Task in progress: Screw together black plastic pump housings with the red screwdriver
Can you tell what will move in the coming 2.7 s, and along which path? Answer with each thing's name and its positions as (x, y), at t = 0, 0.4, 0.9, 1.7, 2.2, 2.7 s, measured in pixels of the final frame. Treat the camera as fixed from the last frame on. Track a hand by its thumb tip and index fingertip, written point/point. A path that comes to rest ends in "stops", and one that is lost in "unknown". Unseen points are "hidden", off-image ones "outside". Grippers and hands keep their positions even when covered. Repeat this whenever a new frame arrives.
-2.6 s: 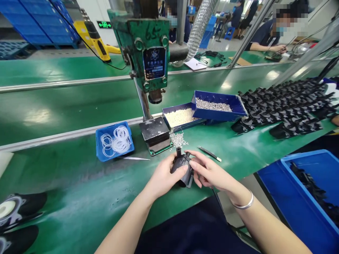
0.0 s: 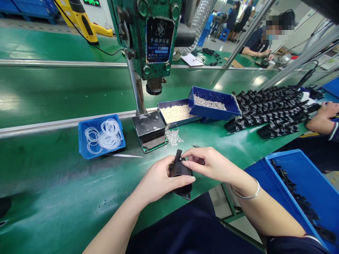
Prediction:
black plastic pump housing: (181, 174) (184, 169) (182, 164) (175, 157) (175, 155) (171, 151)
black tweezers: (198, 147) (198, 147) (202, 150) (198, 167) (188, 171) (181, 165)
left hand: (193, 179)/(186, 166) (190, 177)/(188, 152) (177, 161)/(179, 145) (173, 155)/(171, 143) (172, 155)/(168, 142) (180, 156)/(159, 133)
right hand: (186, 163)/(182, 162) (204, 153)/(196, 154) (206, 156)/(206, 156) (200, 173)/(199, 176) (193, 179)/(194, 184) (189, 179)/(190, 185)

